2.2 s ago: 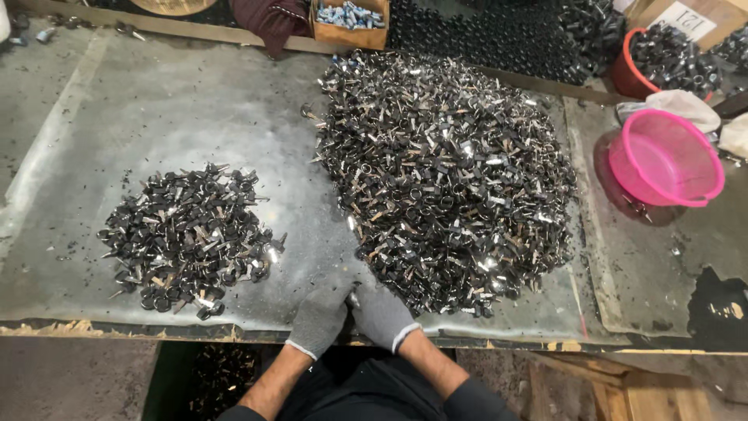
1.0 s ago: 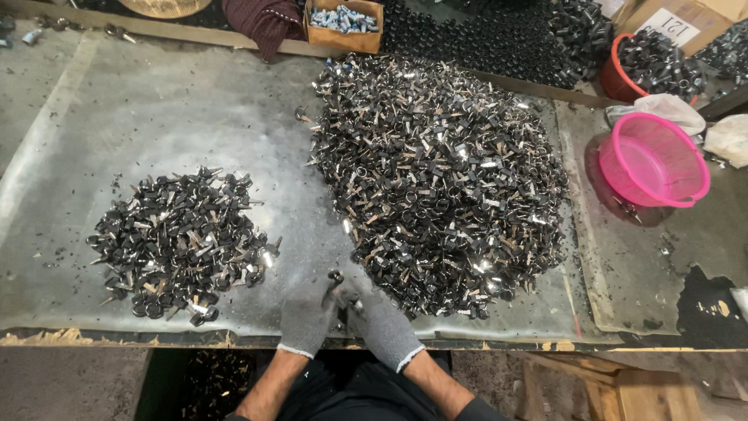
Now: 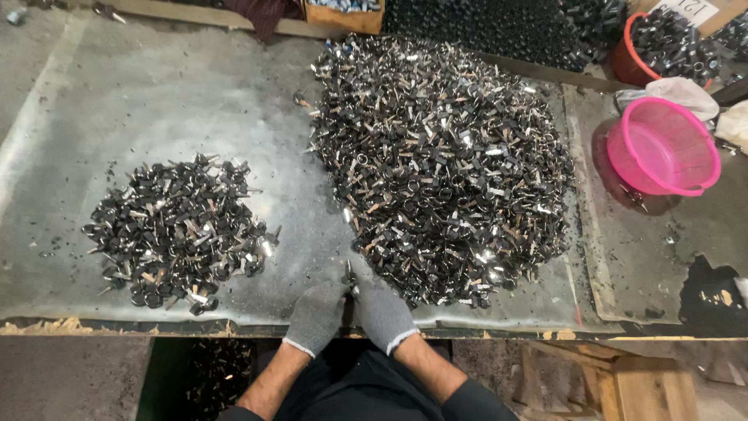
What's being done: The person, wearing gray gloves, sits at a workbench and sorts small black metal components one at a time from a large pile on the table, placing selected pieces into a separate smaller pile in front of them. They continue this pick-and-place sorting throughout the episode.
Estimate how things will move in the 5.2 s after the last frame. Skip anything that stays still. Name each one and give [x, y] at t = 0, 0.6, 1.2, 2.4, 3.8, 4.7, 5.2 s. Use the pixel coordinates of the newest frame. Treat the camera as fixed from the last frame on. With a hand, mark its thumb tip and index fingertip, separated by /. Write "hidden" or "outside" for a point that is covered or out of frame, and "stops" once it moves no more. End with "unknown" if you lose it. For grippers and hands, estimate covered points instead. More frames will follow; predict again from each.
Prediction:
left hand: [346, 295]/[350, 280] [345, 292]/[352, 280] [349, 293]/[351, 284] [349, 290]/[352, 264] [348, 291]/[353, 273] [345, 290]/[357, 275] [345, 292]/[340, 288]
right hand: [350, 300]/[359, 263] [358, 301]/[353, 262] [354, 298]/[357, 265] [359, 299]/[360, 273] [357, 298]/[366, 261] [354, 301]/[351, 282] [354, 307]/[368, 273]

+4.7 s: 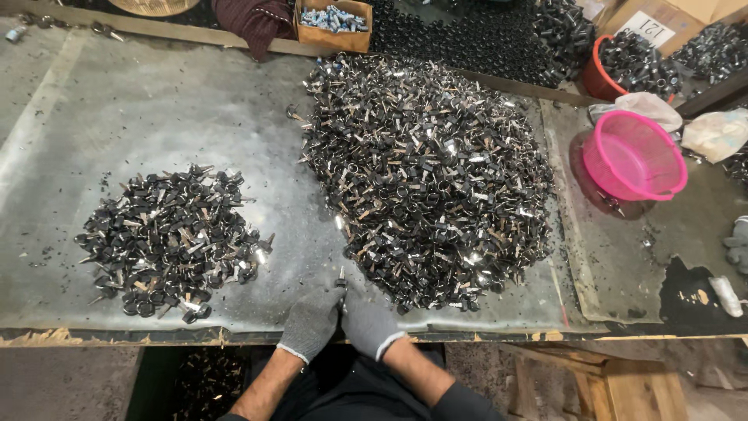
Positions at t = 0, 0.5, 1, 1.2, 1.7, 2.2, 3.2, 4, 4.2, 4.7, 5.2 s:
black-headed keys with ring: [341, 284] [347, 288] [346, 292] [346, 294] [254, 280] stops
black-headed keys with ring: [349, 253] [349, 253] [349, 253] [349, 253] [346, 260] [347, 260] [359, 303] [357, 288] [344, 286] [341, 282] [336, 279]
left hand: [337, 298]/[349, 283] [337, 301]/[333, 297] [341, 302]/[335, 300] [344, 301]/[338, 298] [358, 267]/[349, 249] [356, 252]/[348, 241] [354, 318]/[357, 311] [335, 293]/[340, 265] [339, 296]/[326, 267] [333, 291]/[334, 280] [333, 288]/[335, 279]
right hand: [346, 311]/[343, 292] [346, 318]/[359, 283] [347, 309]/[356, 288] [346, 311]/[350, 274] [352, 314]/[354, 272] [346, 316]/[355, 265] [350, 328]/[354, 288] [353, 299]/[363, 282] [343, 324]/[346, 295] [344, 308]/[346, 297] [346, 310]/[348, 288]

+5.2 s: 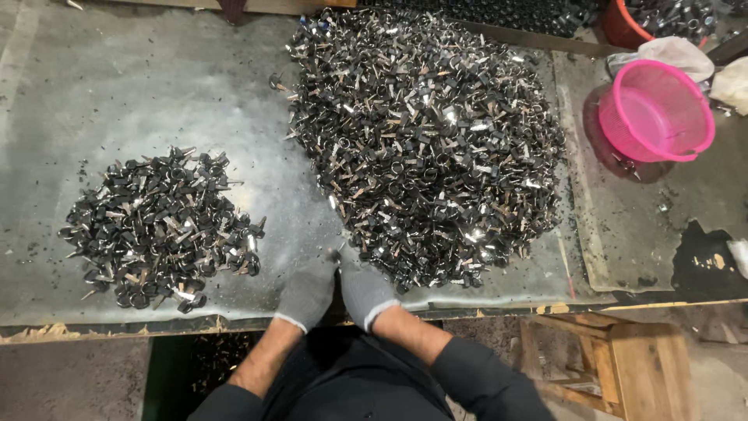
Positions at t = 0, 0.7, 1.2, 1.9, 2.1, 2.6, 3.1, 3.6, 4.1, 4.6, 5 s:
black-headed keys with ring: [337, 256] [342, 268] [342, 260] [338, 267] [336, 263] [335, 261] [333, 263] [332, 259] [340, 279] [342, 279] [336, 264]
left hand: [332, 267]/[334, 257] [338, 272]/[346, 247] [331, 271]/[342, 238] [339, 269]/[342, 245] [337, 274]/[335, 251] [337, 275]/[337, 261] [335, 276]/[337, 257] [327, 277]/[341, 261] [336, 283]/[328, 280] [334, 287]/[329, 286] [325, 284]/[326, 273]
right hand: [348, 287]/[349, 264] [346, 283]/[350, 276] [344, 286]/[351, 274] [348, 281]/[352, 267] [343, 282]/[347, 254] [341, 282]/[339, 251] [345, 280]/[342, 261] [344, 283]/[345, 269] [348, 295]/[357, 276] [347, 290]/[359, 279] [354, 285]/[355, 274]

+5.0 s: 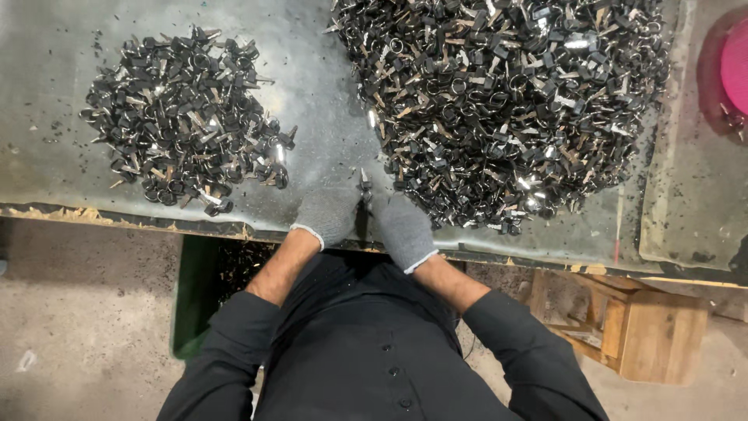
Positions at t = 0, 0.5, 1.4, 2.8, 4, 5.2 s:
black-headed keys with ring: [365, 187] [360, 195] [370, 197] [367, 199] [289, 157] [289, 157]
left hand: [352, 207]/[354, 195] [359, 213]/[345, 207] [361, 204]/[359, 198] [357, 210]/[352, 214] [363, 199]/[375, 186] [365, 204]/[370, 172]
right hand: [381, 213]/[383, 201] [376, 222]/[377, 186] [375, 211]/[382, 204] [376, 220]/[383, 200] [384, 216]/[393, 202] [381, 220]/[390, 198]

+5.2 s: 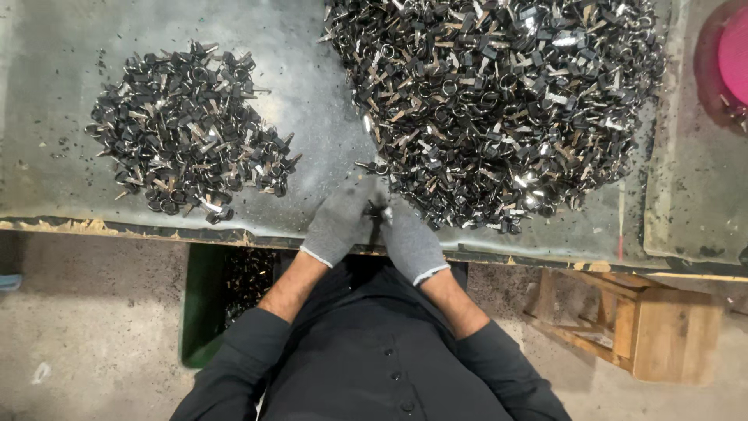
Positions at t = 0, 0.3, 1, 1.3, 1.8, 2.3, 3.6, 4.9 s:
black-headed keys with ring: [375, 210] [369, 207] [364, 203] [368, 204] [369, 199] [369, 194] [373, 207] [371, 203]
left hand: [365, 208]/[368, 176] [364, 214]/[358, 203] [360, 213]/[360, 199] [360, 214]/[359, 207] [355, 211]/[362, 191] [355, 213]/[364, 204] [364, 232]/[363, 220] [363, 210]/[363, 203]
right hand: [382, 223]/[391, 202] [370, 231]/[378, 183] [383, 213]/[390, 196] [377, 220]/[386, 208] [379, 219]/[382, 202] [363, 224]/[368, 212] [382, 231]/[389, 214] [377, 217]/[379, 191]

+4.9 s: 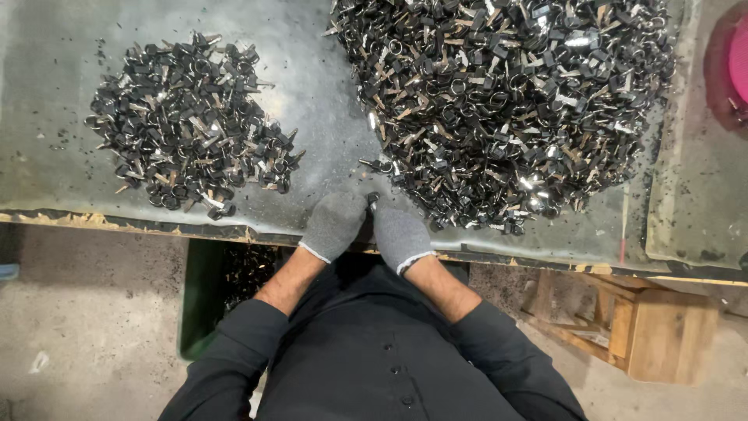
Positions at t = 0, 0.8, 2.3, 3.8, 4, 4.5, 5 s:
black-headed keys with ring: [379, 166] [379, 166] [367, 185] [376, 194] stops
left hand: [365, 207]/[365, 201] [361, 213]/[354, 212] [365, 203]/[365, 193] [366, 210]/[369, 187] [373, 210]/[370, 200] [370, 203]/[361, 186] [367, 204]/[367, 192]
right hand: [379, 214]/[382, 189] [377, 224]/[386, 184] [375, 216]/[379, 179] [379, 217]/[391, 194] [382, 225]/[389, 200] [388, 225]/[389, 204] [378, 214]/[391, 210]

